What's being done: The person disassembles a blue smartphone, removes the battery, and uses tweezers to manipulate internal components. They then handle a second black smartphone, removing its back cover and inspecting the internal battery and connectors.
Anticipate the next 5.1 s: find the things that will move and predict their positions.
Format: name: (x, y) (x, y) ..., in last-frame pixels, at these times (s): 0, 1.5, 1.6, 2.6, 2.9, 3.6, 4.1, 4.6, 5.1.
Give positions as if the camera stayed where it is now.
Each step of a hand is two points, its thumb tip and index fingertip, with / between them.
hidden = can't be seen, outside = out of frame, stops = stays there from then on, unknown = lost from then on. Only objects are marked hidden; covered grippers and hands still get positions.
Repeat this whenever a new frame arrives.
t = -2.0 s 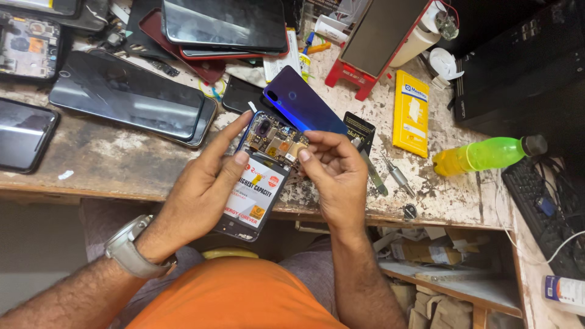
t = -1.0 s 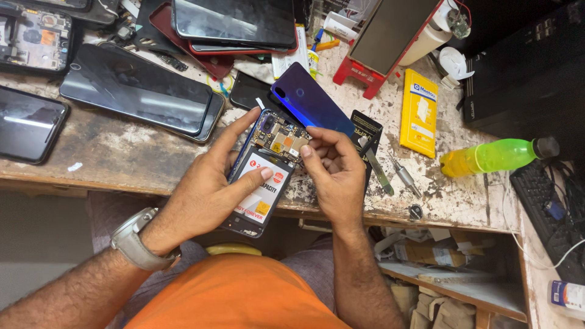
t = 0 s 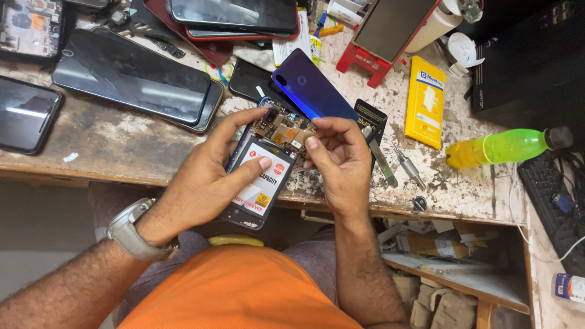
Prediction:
opened blue smartphone with battery: (265, 166) (238, 183) (237, 184) (273, 215) (267, 225) (265, 233) (264, 233) (262, 226) (263, 225)
phone motherboard: (285, 130) (258, 150) (256, 150) (285, 242) (276, 253) (276, 259) (265, 261) (260, 253) (262, 253)
black tweezers: (371, 135) (367, 147) (366, 154) (351, 210) (343, 222) (323, 229) (321, 226) (320, 242) (306, 251)
left hand: (265, 165)/(263, 113) (230, 179)/(234, 128) (230, 178)/(233, 126) (249, 253)/(271, 233) (243, 255)/(269, 248) (246, 268)/(279, 266) (246, 272)/(276, 267) (241, 262)/(253, 254) (239, 260)/(244, 254)
right hand: (311, 139)/(317, 123) (376, 152)/(370, 140) (379, 152)/(375, 140) (357, 222)/(351, 212) (319, 245)/(326, 228) (309, 256)/(312, 236) (309, 254)/(313, 236) (300, 262)/(312, 245) (288, 272)/(303, 258)

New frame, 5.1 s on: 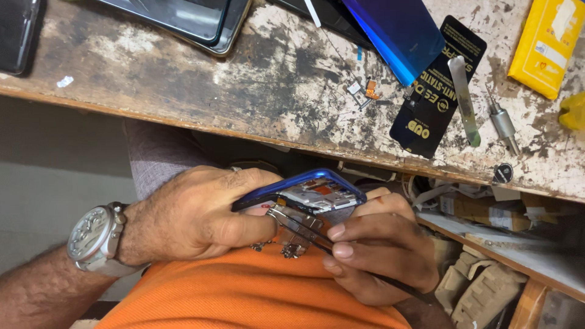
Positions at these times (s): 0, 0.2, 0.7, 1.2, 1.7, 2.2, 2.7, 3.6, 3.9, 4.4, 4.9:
opened blue smartphone with battery: (298, 194) (299, 195) (299, 195) (301, 196) (305, 199) (305, 199) (306, 216) (307, 236) (309, 236) (319, 209) (319, 210)
phone motherboard: (292, 228) (295, 229) (297, 230) (299, 232) (302, 235) (303, 235) (300, 245) hidden hidden (314, 231) (307, 234)
black tweezers: (352, 256) (354, 256) (354, 253) (354, 253) (355, 262) (353, 259) (325, 257) hidden hidden (354, 259) (356, 269)
left hand: (264, 230)/(270, 228) (262, 240)/(268, 229) (266, 242)/(271, 228) (266, 241)/(274, 229) (260, 243)/(276, 237) (263, 233)/(278, 236) (266, 238)/(290, 211) (271, 237)/(319, 244) (267, 242)/(317, 244) (279, 238)/(297, 248) (279, 238)/(291, 255)
right hand: (320, 257)/(344, 251) (322, 256)/(345, 248) (323, 257)/(346, 248) (322, 254)/(342, 249) (327, 261)/(348, 260) (325, 258)/(346, 258) (325, 272)/(348, 276) (347, 287)/(374, 292) (349, 286)/(379, 290) (341, 276)/(372, 280) (337, 280)/(366, 276)

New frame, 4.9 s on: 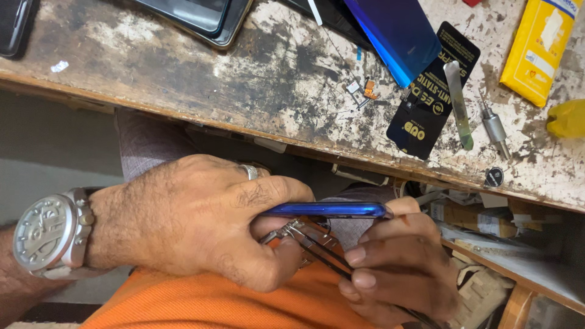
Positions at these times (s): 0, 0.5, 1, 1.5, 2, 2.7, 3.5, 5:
opened blue smartphone with battery: (315, 211) (317, 209) (318, 209) (319, 208) (324, 210) (327, 213) (341, 221) (347, 211)
phone motherboard: (302, 238) (305, 235) (308, 235) (309, 233) (310, 234) (305, 238) (304, 241) (316, 227)
left hand: (272, 242)/(285, 260) (274, 241)/(277, 253) (277, 238)/(273, 254) (278, 228)/(283, 248) (278, 233)/(289, 250) (276, 232)/(278, 258) (278, 245)/(285, 252) (287, 242)/(284, 260)

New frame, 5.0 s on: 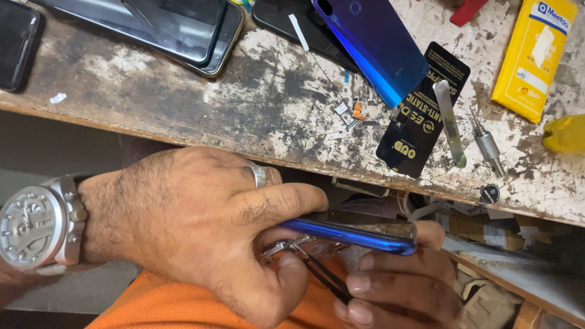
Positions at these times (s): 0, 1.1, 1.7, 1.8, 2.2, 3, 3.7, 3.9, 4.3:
opened blue smartphone with battery: (334, 232) (352, 246) (333, 275) (332, 278) (318, 283) (338, 260) (342, 261) (342, 263) (341, 257)
phone motherboard: (302, 248) (299, 262) hidden hidden hidden (306, 275) (309, 276) (309, 276) (315, 276)
black tweezers: (338, 288) (346, 298) hidden hidden hidden (354, 313) (348, 312) (346, 313) (350, 324)
left hand: (274, 263)/(268, 283) (289, 274)/(316, 202) (287, 283)/(341, 281) (290, 289)/(338, 289) (272, 290)/(318, 293) (267, 293)/(276, 312) (272, 295)/(275, 315) (276, 298)/(281, 318) (267, 294)/(283, 301)
right hand: (328, 300)/(353, 309) (354, 305)/(374, 293) outside outside outside (345, 319)/outside (335, 315)/outside (335, 316)/outside (350, 327)/outside

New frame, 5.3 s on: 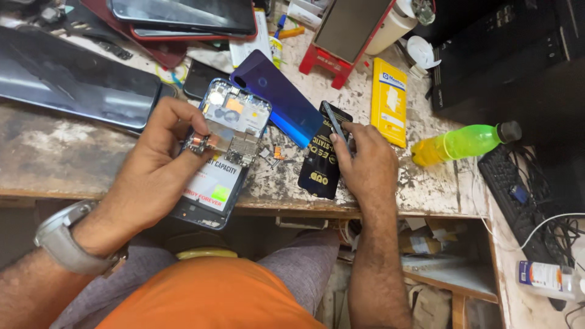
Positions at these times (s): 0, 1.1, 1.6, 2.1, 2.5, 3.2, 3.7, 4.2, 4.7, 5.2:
opened blue smartphone with battery: (219, 154) (219, 165) (221, 164) (221, 164) (219, 166) (215, 153) (209, 139) (184, 154) (207, 180) (227, 152)
phone motherboard: (222, 143) (237, 123) (241, 124) (242, 124) (239, 127) (233, 125) (221, 120) (170, 121) (208, 152) (246, 126)
black tweezers: (336, 126) hidden (334, 140) (334, 140) (334, 140) (334, 140) (334, 140) (334, 140) (342, 120) (345, 128)
left hand: (212, 144)/(202, 133) (213, 159)/(207, 102) (213, 159)/(212, 111) (214, 154)/(212, 98) (213, 156)/(215, 99) (239, 177)/(207, 92) (237, 171)/(192, 74) (199, 185)/(159, 74) (217, 221)/(211, 110) (254, 180)/(221, 84)
right hand: (338, 136)/(349, 125) (260, 126)/(262, 106) (245, 144)/(256, 108) (262, 137)/(267, 111) (271, 137)/(269, 112) (258, 147)/(266, 115) (240, 170)/(248, 127) (342, 140)/(353, 126) (353, 138)/(360, 130) (273, 172)/(284, 127)

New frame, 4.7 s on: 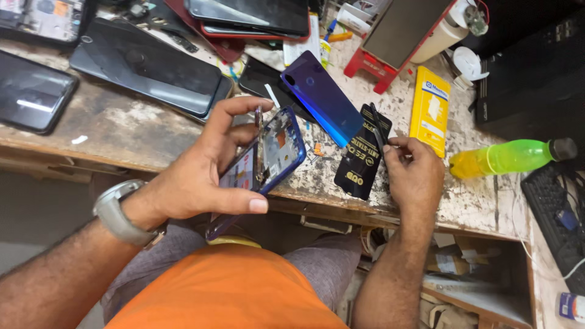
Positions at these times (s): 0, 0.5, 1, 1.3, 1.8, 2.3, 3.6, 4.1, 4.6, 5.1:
opened blue smartphone with battery: (258, 167) (275, 145) (264, 141) (276, 142) (276, 149) (282, 145) (258, 156) stops
phone motherboard: (261, 142) (296, 122) (282, 109) (297, 130) (300, 143) (305, 136) (268, 118) stops
left hand: (263, 206)/(268, 104) (297, 174)/(280, 81) (286, 165)/(271, 77) (280, 173)/(292, 95) (285, 177)/(305, 110) (289, 176)/(304, 98) (267, 159)/(239, 79) (267, 159)/(238, 81) stops
right hand: (389, 147)/(397, 140) (314, 169)/(328, 127) (326, 166)/(333, 148) (414, 178)/(403, 173) (407, 173)/(401, 168) (362, 168)/(369, 162) (285, 149)/(289, 137) (282, 147)/(283, 134) (281, 148)/(284, 137) (281, 148)/(285, 140)

